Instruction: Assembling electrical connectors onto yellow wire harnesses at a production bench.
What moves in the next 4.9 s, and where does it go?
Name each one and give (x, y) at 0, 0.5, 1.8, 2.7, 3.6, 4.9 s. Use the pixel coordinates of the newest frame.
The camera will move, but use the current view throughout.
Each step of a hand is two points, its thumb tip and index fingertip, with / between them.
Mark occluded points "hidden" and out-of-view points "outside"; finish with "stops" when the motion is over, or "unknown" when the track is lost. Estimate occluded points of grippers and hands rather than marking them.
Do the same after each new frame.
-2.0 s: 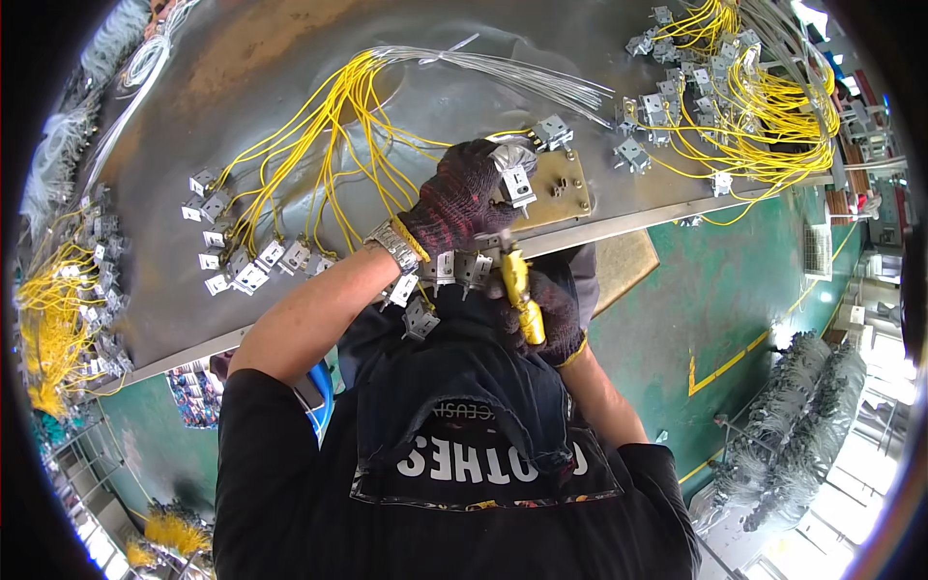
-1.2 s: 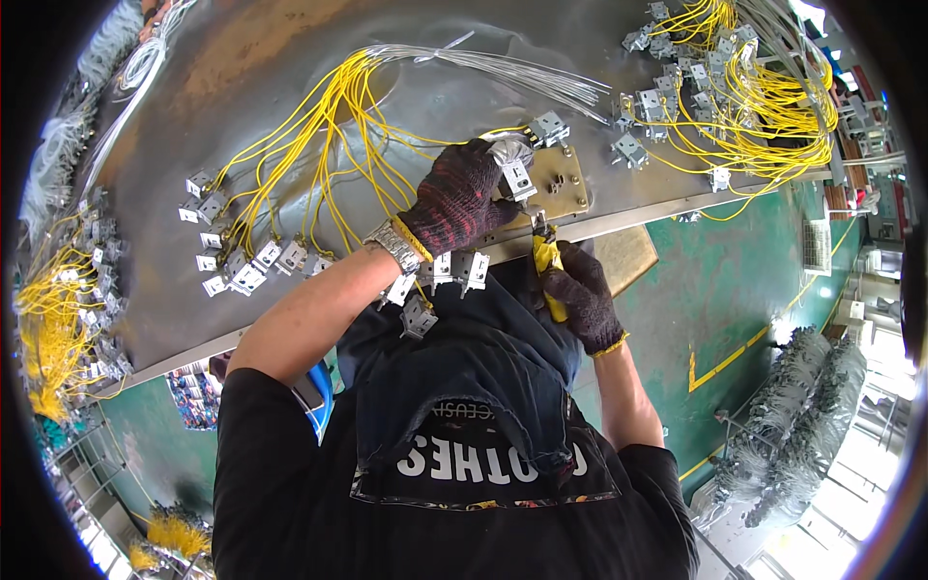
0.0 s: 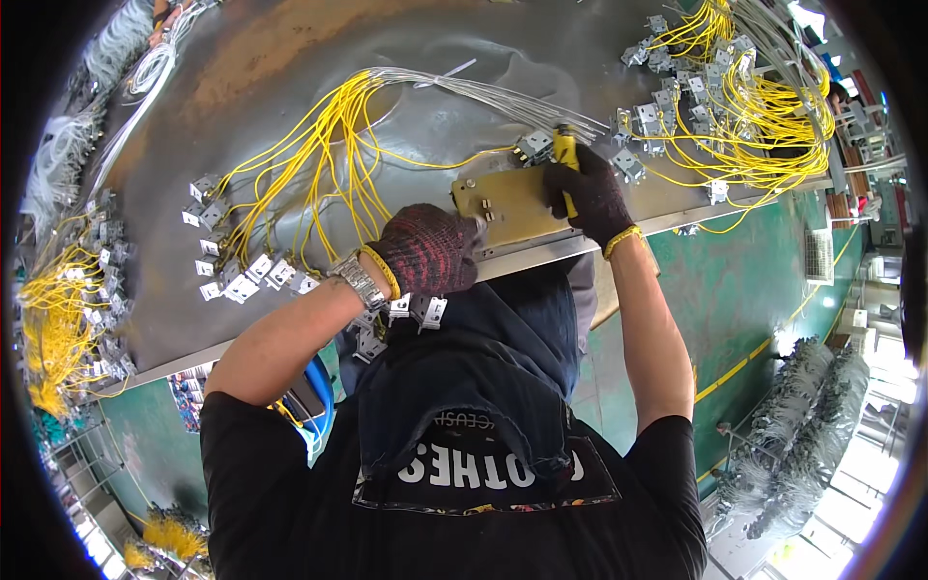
yellow-handled pliers: (567, 159) (544, 154) (513, 205) (558, 231) (550, 219) (536, 297)
left hand: (471, 273)/(466, 240) (460, 244)/(455, 215) (477, 245)/(474, 201) (519, 236)/(517, 194) (529, 237)/(511, 196) (531, 225)/(536, 191)
right hand: (552, 167)/(555, 163) (524, 168)/(526, 162) (504, 223)/(515, 194) (574, 251)/(567, 214) (568, 232)/(563, 202) (557, 297)/(535, 267)

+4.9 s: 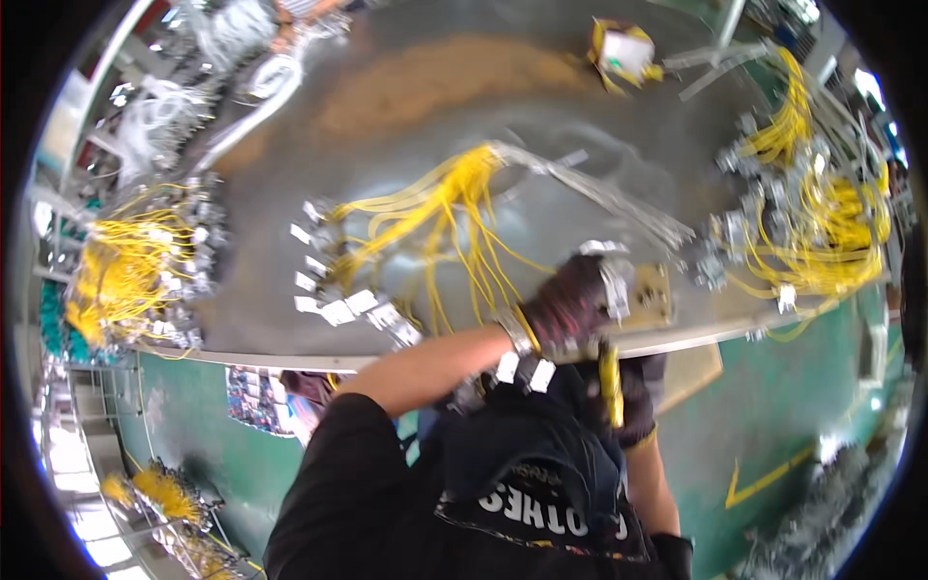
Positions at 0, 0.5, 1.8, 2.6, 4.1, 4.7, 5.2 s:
yellow-handled pliers: (610, 380) (618, 361) (635, 352) (614, 372) (700, 333) (862, 261) (825, 247)
yellow wire bundle with metal connectors: (821, 254) (821, 254) (821, 254) (821, 254) (821, 254) (819, 248) (804, 230)
left hand: (619, 315)/(628, 286) (611, 312)/(620, 271) (600, 302)/(597, 253) (501, 182)/(481, 157) (332, 201)/(303, 188) (649, 264)/(650, 209) (718, 250)/(708, 153)
right hand: (629, 383)/(614, 352) (636, 361)/(603, 366) (619, 359)/(631, 347) (595, 382)/(610, 365) (683, 329)/(698, 314) (851, 269)/(865, 246) (805, 250)/(812, 223)

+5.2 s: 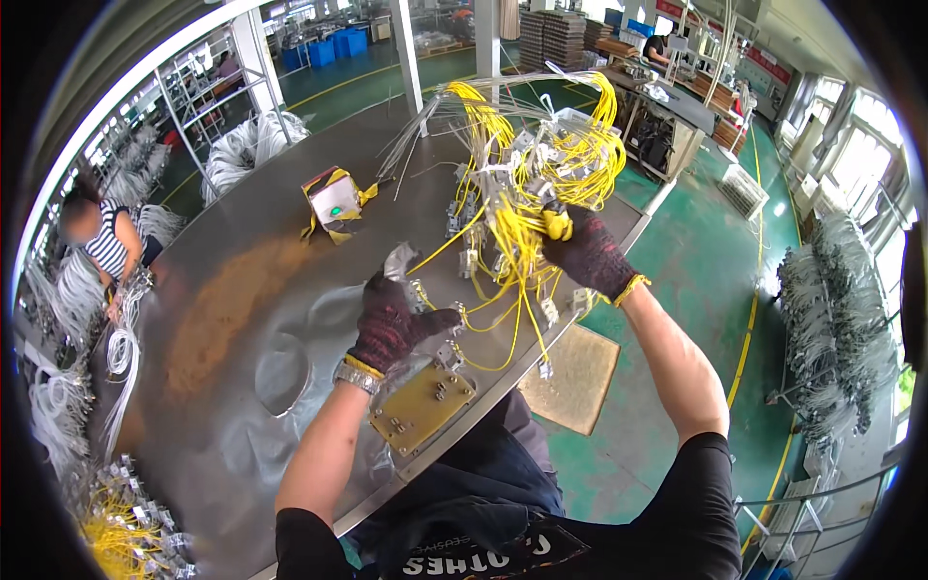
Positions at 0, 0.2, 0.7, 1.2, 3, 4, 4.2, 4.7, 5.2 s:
yellow-handled pliers: (555, 220) (480, 228) (491, 201) (524, 156) (503, 432) (452, 454) (445, 458) (431, 438) (429, 395)
yellow wire bundle with metal connectors: (513, 236) (442, 252) (371, 289) (374, 315) (290, 418) (326, 350) (328, 348) (326, 358) (331, 351)
left hand: (458, 319)/(406, 252) (491, 348)/(463, 275) (424, 324)/(404, 291) (429, 363)/(407, 297) (209, 403)/(201, 393) (410, 376)/(386, 326) (402, 415)/(383, 360) (410, 467)/(392, 431) (420, 429)/(402, 395)
right hand: (537, 244)/(529, 217) (468, 264)/(469, 239) (498, 229)/(481, 186) (528, 171)/(523, 132) (491, 423)/(483, 429) (440, 476)/(436, 456) (436, 482)/(429, 458) (418, 454)/(415, 432) (420, 417)/(421, 390)

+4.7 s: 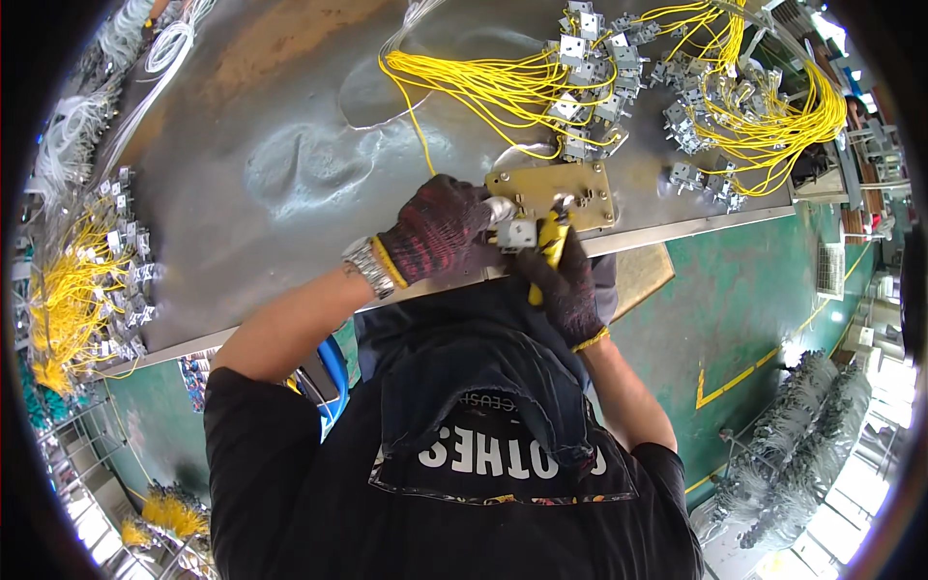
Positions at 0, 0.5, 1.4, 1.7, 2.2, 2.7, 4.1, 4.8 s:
yellow-handled pliers: (551, 244) (571, 197) (561, 213) (594, 231) (583, 225) (584, 221) (567, 275) (563, 277)
left hand: (493, 261)/(497, 210) (529, 225)/(533, 177) (536, 238)/(538, 187) (548, 241)/(549, 189) (554, 235)/(554, 195) (546, 220)/(544, 191) (549, 215)/(555, 180) (552, 221)/(557, 174)
right hand: (526, 254)/(533, 226) (547, 213)/(564, 186) (546, 229)/(557, 194) (602, 246)/(598, 209) (594, 246)/(591, 207) (593, 238)/(593, 204) (580, 267)/(552, 263) (581, 267)/(552, 265)

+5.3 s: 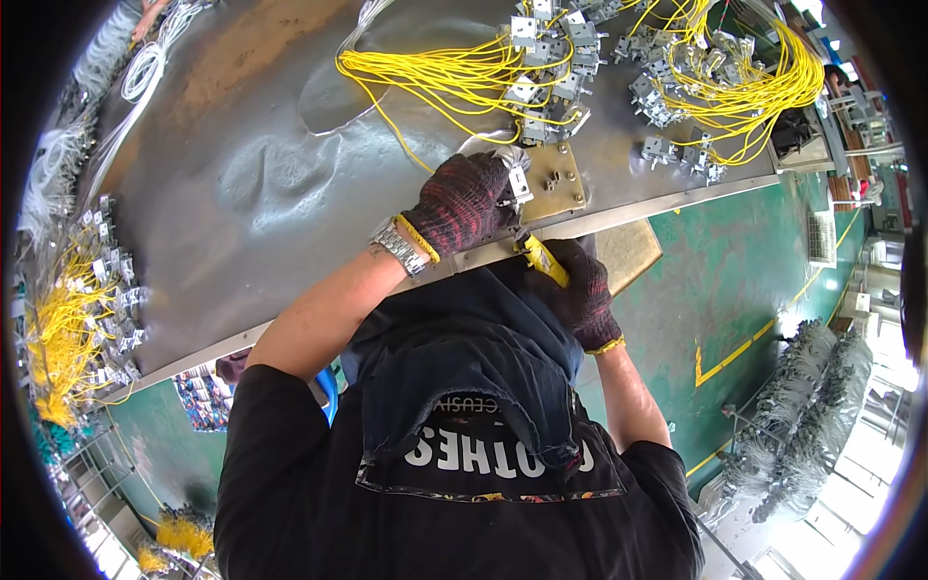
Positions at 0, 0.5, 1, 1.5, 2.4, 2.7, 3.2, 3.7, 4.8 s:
yellow-handled pliers: (541, 258) (596, 114) (583, 147) (562, 154) (538, 190) (538, 197) (570, 219) (558, 212) (567, 262)
left hand: (511, 218)/(506, 166) (479, 240)/(477, 206) (495, 220)/(505, 160) (493, 219)/(507, 159) (489, 219)/(494, 160) (503, 222)/(504, 161) (528, 223)/(517, 170) (523, 222)/(517, 180) (517, 213)/(518, 168)
right hand: (531, 278)/(543, 253) (578, 137)/(580, 124) (556, 160)/(571, 132) (548, 171)/(554, 137) (501, 200)/(513, 184) (506, 206)/(510, 185) (568, 225)/(556, 203) (575, 232)/(569, 193) (578, 277)/(551, 250)

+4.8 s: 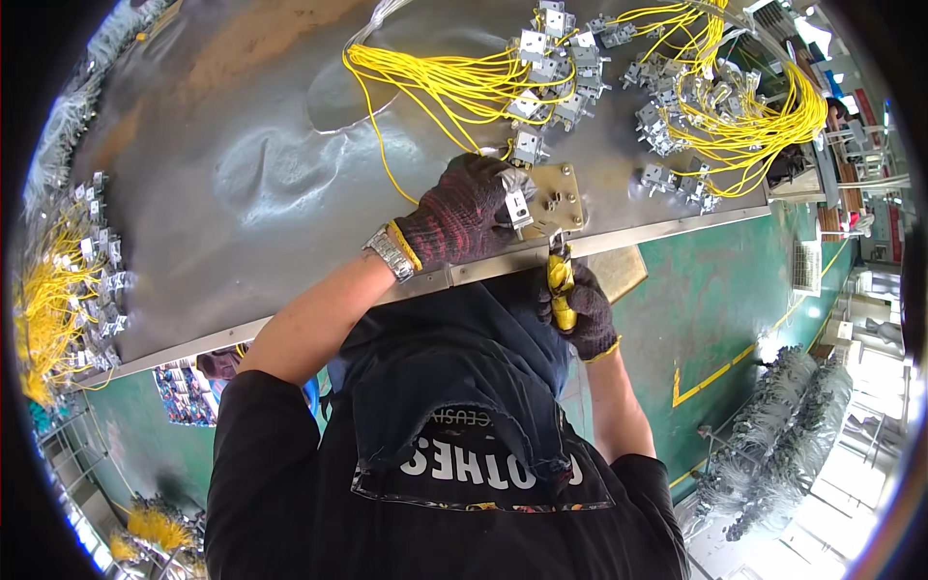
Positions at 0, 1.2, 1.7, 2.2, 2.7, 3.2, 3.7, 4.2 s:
yellow-handled pliers: (560, 281) (544, 266) (561, 188) (526, 135) (533, 149) (553, 148) (527, 190) (522, 196)
left hand: (513, 229)/(518, 184) (503, 237)/(498, 185) (513, 276)/(472, 222) (468, 230)/(455, 191) (482, 216)/(464, 165) (480, 225)/(473, 160) (478, 239)/(487, 181) (483, 244)/(488, 184)
right hand: (571, 296)/(545, 267) (539, 276)/(552, 257) (550, 201)/(562, 171) (511, 165)/(513, 140) (517, 159)/(512, 143) (528, 159)/(529, 141) (507, 210)/(522, 185) (505, 212)/(518, 188)

